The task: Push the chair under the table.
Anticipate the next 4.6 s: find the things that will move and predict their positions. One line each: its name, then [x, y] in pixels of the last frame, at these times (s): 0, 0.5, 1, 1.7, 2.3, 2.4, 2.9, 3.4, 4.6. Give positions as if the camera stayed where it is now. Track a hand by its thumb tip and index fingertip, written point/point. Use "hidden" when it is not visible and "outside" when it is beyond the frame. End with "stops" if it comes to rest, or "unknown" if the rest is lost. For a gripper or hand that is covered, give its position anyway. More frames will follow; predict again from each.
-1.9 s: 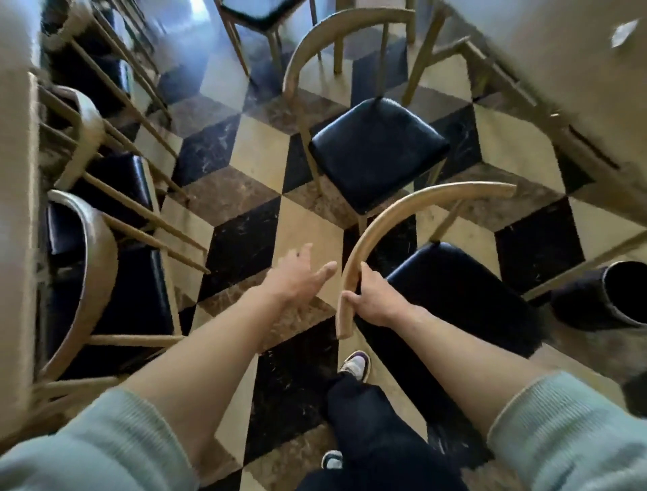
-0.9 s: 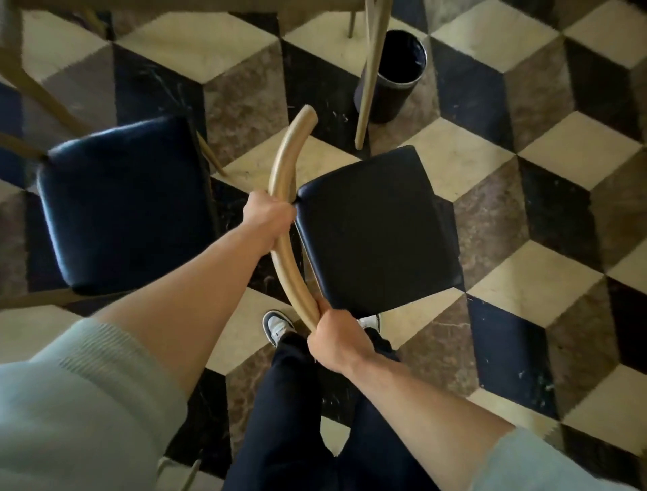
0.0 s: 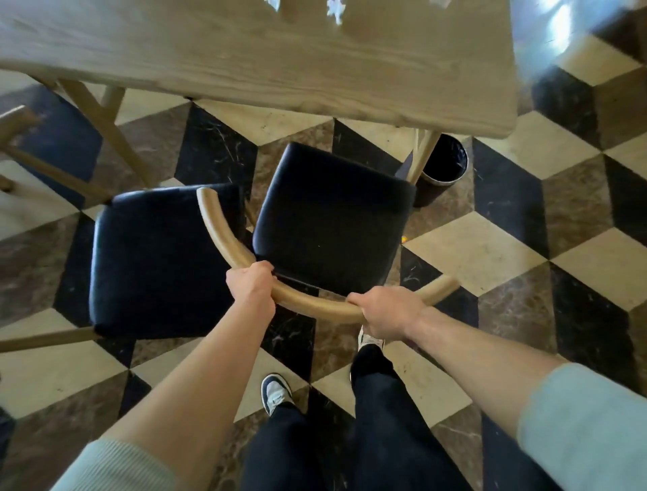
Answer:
wooden chair with black seat: [329, 238] [334, 209] [336, 191] [363, 167] [363, 167] [363, 167] [363, 167] [363, 167] hidden
wooden chair with black seat: [157, 261] [157, 261] [157, 261] [157, 261] [128, 255] [126, 255] [95, 223] [116, 145] outside
left hand: [269, 266]/[251, 268] [311, 207]/[289, 213] [327, 170]/[315, 183] [141, 225]/[150, 234] outside outside outside [29, 146]/[23, 158] outside
right hand: [363, 323]/[350, 310] [405, 238]/[391, 231] [425, 207]/[416, 204] [245, 212]/[254, 219] outside outside outside [129, 192]/[124, 180] outside

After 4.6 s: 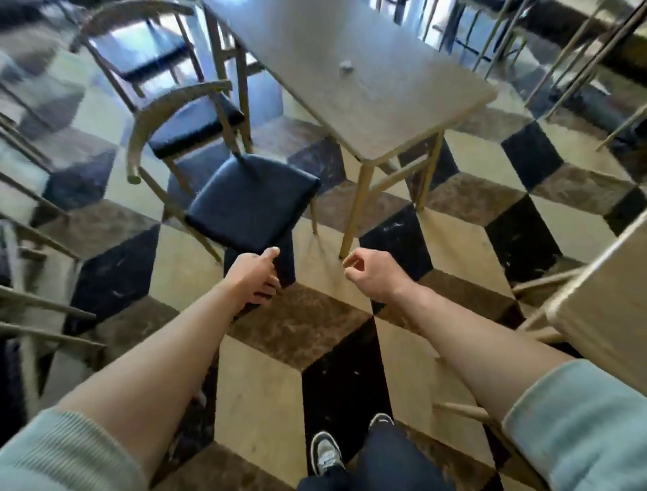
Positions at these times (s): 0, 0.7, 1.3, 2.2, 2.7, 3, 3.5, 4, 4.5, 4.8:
wooden chair with black seat: [238, 187] [238, 187] [236, 200] [276, 161] [297, 168] [300, 170] [302, 150] [282, 129] stops
left hand: [276, 247]/[276, 269] [152, 108]/[154, 113] [188, 107]/[191, 106] [214, 98]/[215, 99] [244, 112]/[240, 112] [250, 117]/[243, 118] [207, 82]/[208, 103] [131, 34]/[135, 46] outside/[121, 1] [142, 12]/[145, 14]
right hand: [344, 268]/[343, 266] [170, 142]/[174, 144] [127, 132]/[157, 138] [202, 132]/[210, 117] [248, 147]/[250, 132] [254, 153]/[256, 141] [220, 89]/[236, 86] [154, 50]/[159, 51] [117, 25]/[128, 32] [85, 8]/[108, 30]

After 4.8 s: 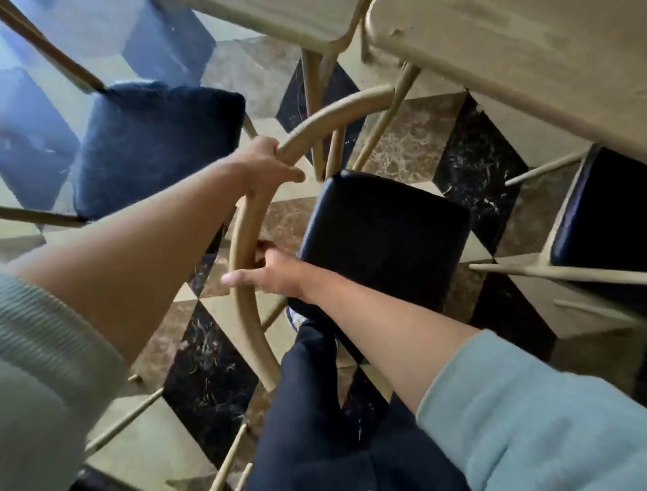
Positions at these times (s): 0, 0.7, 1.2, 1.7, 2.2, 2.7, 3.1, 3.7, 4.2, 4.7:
wooden chair with black seat: [354, 243] [376, 232] [433, 195] [468, 199] [452, 188] [453, 188] [463, 145] stops
wooden chair with black seat: [152, 147] [152, 147] [152, 147] [152, 147] [152, 147] [152, 147] [152, 147] [152, 147] [149, 154] [123, 156]
left hand: [303, 174]/[286, 164] [311, 197]/[305, 183] [423, 205]/[404, 199] [497, 217]/[463, 213] [482, 204]/[442, 203] [490, 195]/[459, 210] [271, 155]/[280, 177] outside outside outside
right hand: [220, 277]/[246, 256] [281, 295]/[292, 281] [476, 293]/[470, 276] [578, 288]/[571, 278] [567, 267]/[560, 256] [564, 267]/[530, 245] [333, 143]/[335, 131] [77, 102]/[83, 98] outside outside

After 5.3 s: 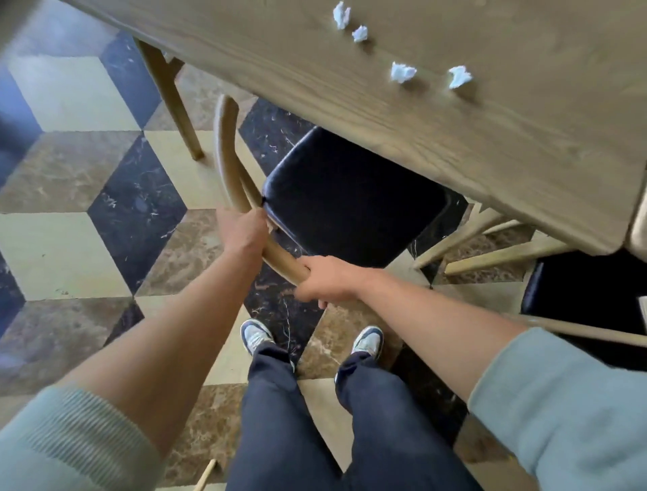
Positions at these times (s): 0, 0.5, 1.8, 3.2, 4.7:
wooden chair with black seat: [334, 213] [391, 228] [194, 187] hidden hidden
left hand: [264, 213]/[254, 212] [364, 248]/[337, 250] outside outside outside
right hand: [298, 297]/[298, 285] [420, 312]/[411, 300] outside outside outside

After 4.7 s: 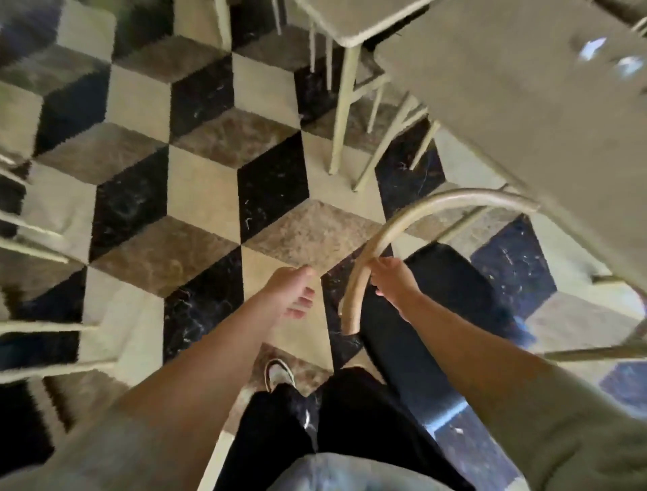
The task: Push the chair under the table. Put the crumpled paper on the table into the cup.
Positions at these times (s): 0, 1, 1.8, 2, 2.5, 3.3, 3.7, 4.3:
wooden chair with black seat: [440, 299] [456, 253] [483, 246] [523, 276] [590, 308] [565, 294] [566, 286] [566, 286]
left hand: [311, 267]/[313, 284] [439, 211]/[440, 205] [434, 217]/[419, 208] [468, 256]/[448, 245] [581, 311]/[549, 314] [575, 290]/[535, 301] [532, 187]/[519, 197] [570, 98]/[565, 101]
right hand: [368, 259]/[363, 274] [367, 225]/[378, 237] [422, 295]/[420, 284] [493, 346]/[483, 333] outside/[627, 385] [621, 382]/[608, 367] [631, 284]/[618, 275] outside

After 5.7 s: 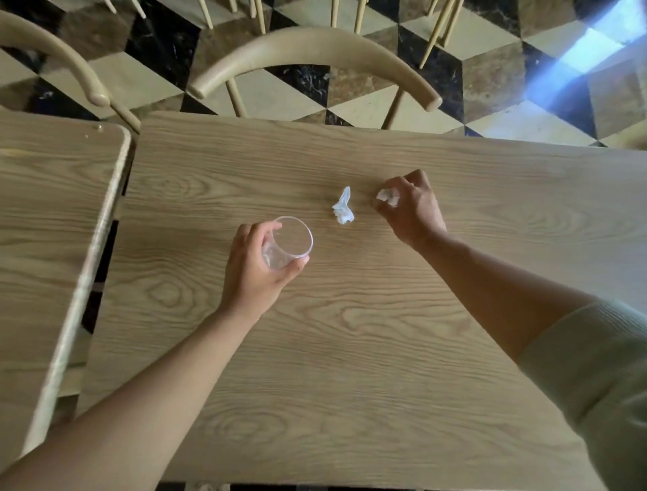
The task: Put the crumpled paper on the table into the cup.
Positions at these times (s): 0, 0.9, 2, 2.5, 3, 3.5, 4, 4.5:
clear plastic cup: [287, 243] [199, 267] outside outside outside outside outside outside
crumpled white paper: [344, 207] [169, 259] outside outside outside outside outside outside
crumpled white paper: [388, 196] [169, 243] outside outside outside outside outside outside
pair of small crumpled papers: hidden [164, 244] outside outside outside outside outside outside
left hand: [305, 261]/[280, 230] [202, 280]/[173, 249] outside outside outside outside outside outside
right hand: [381, 200]/[383, 194] [162, 261]/[159, 250] outside outside outside outside outside outside

